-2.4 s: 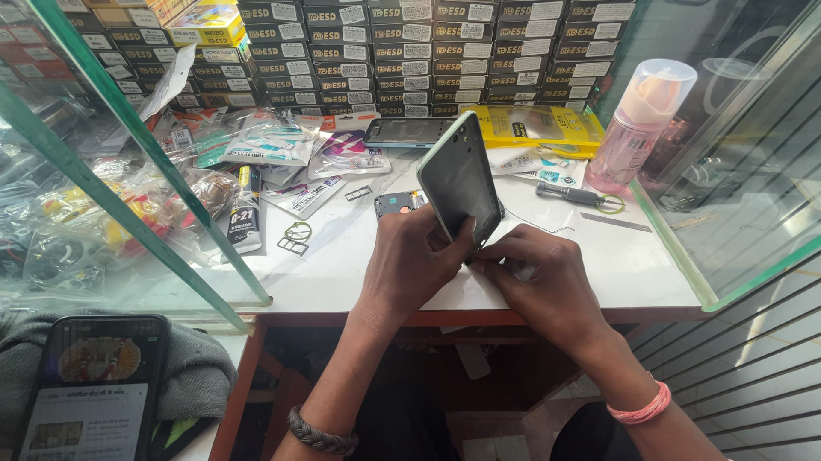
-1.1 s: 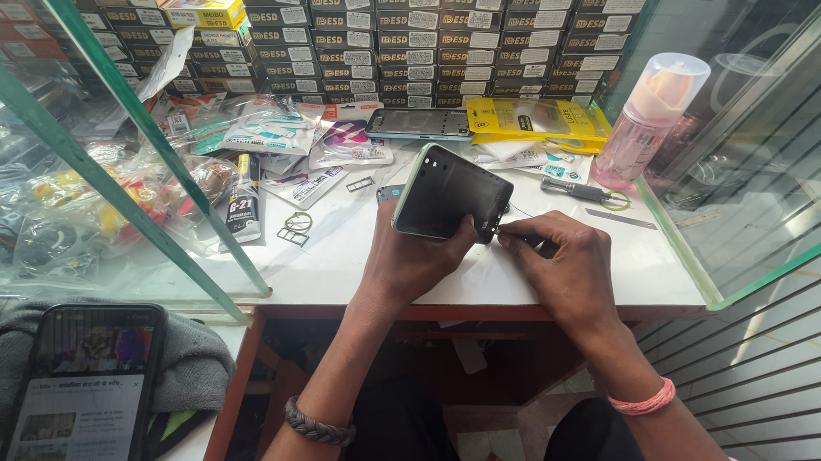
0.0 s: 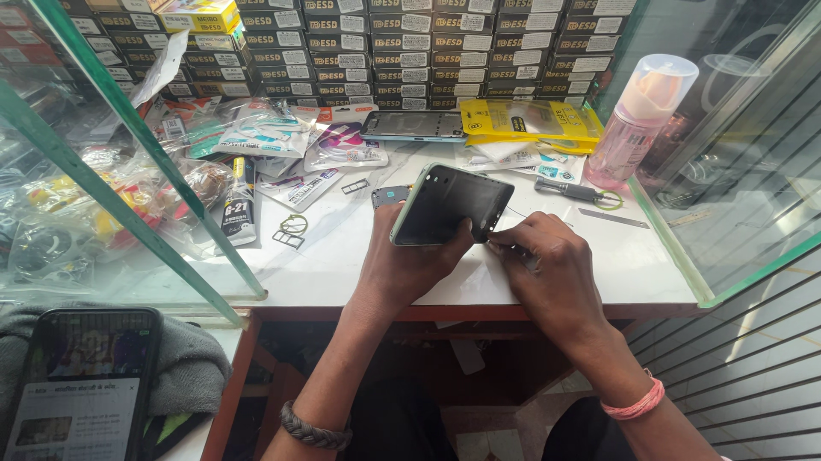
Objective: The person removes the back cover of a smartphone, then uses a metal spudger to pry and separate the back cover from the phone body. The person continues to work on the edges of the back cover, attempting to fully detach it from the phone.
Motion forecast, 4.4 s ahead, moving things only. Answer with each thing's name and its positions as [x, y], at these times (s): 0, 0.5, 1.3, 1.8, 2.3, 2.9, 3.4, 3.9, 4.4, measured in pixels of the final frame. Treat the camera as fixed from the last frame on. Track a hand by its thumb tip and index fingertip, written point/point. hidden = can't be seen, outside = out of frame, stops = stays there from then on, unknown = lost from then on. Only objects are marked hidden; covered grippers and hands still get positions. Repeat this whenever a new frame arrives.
light green phone back cover: [453, 206] [453, 209] [452, 209] [452, 206] [446, 217] [479, 229] [502, 175] [496, 196] [501, 206]
left hand: [468, 223]/[458, 221] [472, 223]/[463, 220] [468, 225]/[462, 223] [470, 225]/[464, 220] [453, 213]/[462, 178] [480, 239]/[492, 222] [477, 209]/[478, 173] [462, 230]/[462, 211] [469, 232]/[472, 206]
right hand: [503, 251]/[496, 237] [499, 244]/[495, 232] [496, 249]/[492, 237] [504, 247]/[499, 237] [559, 204]/[561, 196] [592, 197]/[597, 188] [520, 227]/[511, 213] [531, 218]/[530, 201] [522, 229]/[523, 212]

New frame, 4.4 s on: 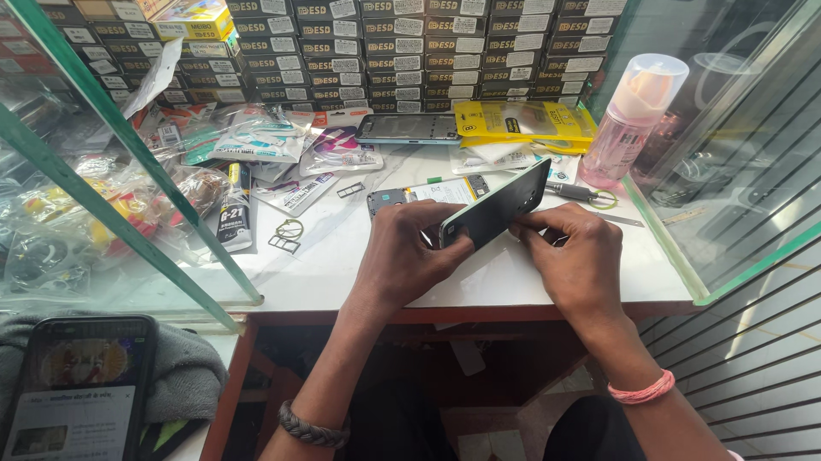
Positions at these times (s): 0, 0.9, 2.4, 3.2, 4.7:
left hand: [463, 234]/[466, 208] [465, 233]/[466, 205] [467, 234]/[462, 212] [470, 230]/[465, 214] [468, 219]/[453, 189]
right hand: [517, 230]/[518, 213] [473, 273]/[469, 255] [471, 273]/[468, 258] [477, 266]/[476, 252] [547, 228]/[550, 214]

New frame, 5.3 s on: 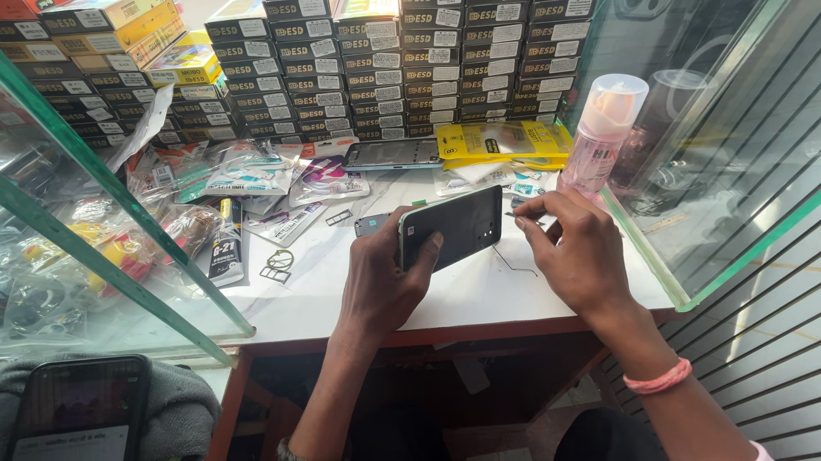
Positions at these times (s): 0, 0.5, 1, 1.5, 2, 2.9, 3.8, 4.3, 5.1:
light green phone back cover: [452, 229] [450, 227] [450, 228] [456, 229] [458, 230] [463, 234] stops
left hand: [438, 237]/[432, 216] [436, 237]/[430, 211] [436, 238]/[430, 208] [443, 243]/[437, 211] [444, 245]/[436, 222] [450, 254]/[442, 243] [452, 255]/[443, 245] stops
right hand: [520, 224]/[522, 212] [519, 241]/[510, 232] [508, 237]/[498, 225] [505, 238]/[511, 234] [500, 249]/[495, 238] [501, 254]/[492, 242] [496, 261]/[487, 249] [500, 249]/[491, 238] [487, 270]/[480, 257]

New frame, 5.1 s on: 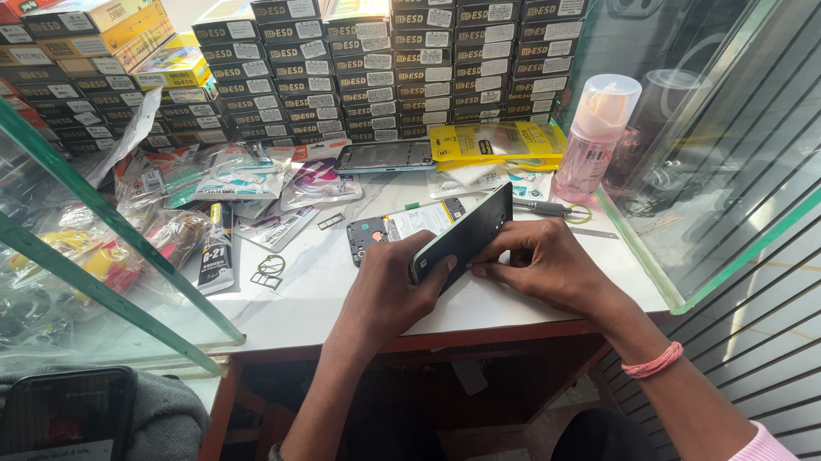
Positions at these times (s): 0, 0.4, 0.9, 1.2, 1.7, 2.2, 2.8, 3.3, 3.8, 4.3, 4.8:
right hand: [482, 273]/[475, 261] [484, 267]/[477, 255] [481, 276]/[474, 262] [491, 256]/[489, 246] [492, 255]/[488, 243] [490, 258]/[486, 244] [497, 246]/[495, 234] [498, 244]/[496, 234] [489, 256]/[487, 243] [485, 263]/[479, 248] [490, 258]/[485, 241]

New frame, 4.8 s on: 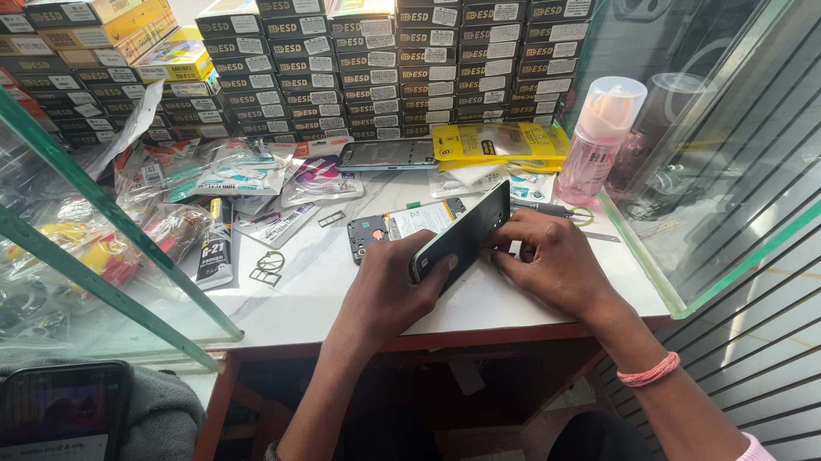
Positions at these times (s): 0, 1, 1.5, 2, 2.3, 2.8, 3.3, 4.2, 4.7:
light green phone back cover: [463, 236] [455, 221] [449, 229] [433, 235] [434, 235] [432, 211] [487, 225] [493, 202] [559, 170]
left hand: [451, 263]/[443, 252] [442, 250]/[439, 235] [439, 249]/[433, 258] [416, 239]/[415, 210] [409, 237]/[416, 214] [419, 223]/[397, 174] [441, 252]/[453, 233] [448, 236]/[444, 217] [424, 212]/[433, 192]
right hand: [491, 257]/[486, 240] [483, 250]/[483, 236] [481, 255]/[481, 236] [484, 249]/[481, 231] [484, 249]/[478, 232] [511, 220]/[522, 200] [599, 199]/[621, 158] [600, 188]/[598, 166] [559, 187]/[532, 177]

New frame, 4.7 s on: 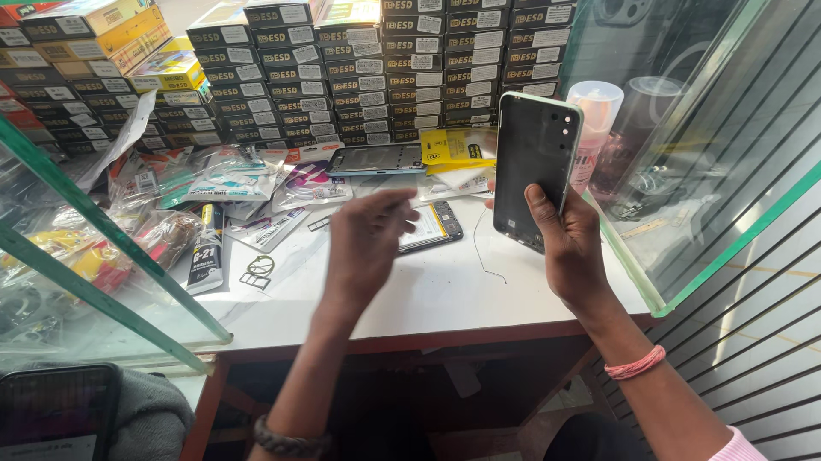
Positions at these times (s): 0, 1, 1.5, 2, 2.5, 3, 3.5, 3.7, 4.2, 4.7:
light green phone back cover: [534, 173] [436, 209] [395, 223] [399, 231] [398, 234] [399, 237] [400, 213] [400, 209] [406, 209] [402, 215]
phone body with exposed battery: [416, 228] [416, 228] [416, 228] [416, 228] [416, 228] [381, 258] [379, 226] [378, 223] [380, 225] [366, 230]
left hand: [405, 215]/[414, 196] [302, 216]/[319, 201] [305, 228]/[327, 203] [321, 237]/[334, 215] [357, 277]/[359, 205] [364, 272]/[364, 227] [355, 226]/[344, 209] [352, 226]/[344, 203] [346, 228]/[351, 203] [359, 232]/[353, 213]
right hand: [533, 190]/[509, 180] [437, 255]/[448, 180] [405, 252]/[391, 193] [408, 260]/[400, 204] [406, 265]/[397, 209] [416, 262]/[396, 216] [422, 230]/[407, 207] [425, 222]/[419, 202] [426, 221]/[423, 201] [402, 224]/[399, 207]

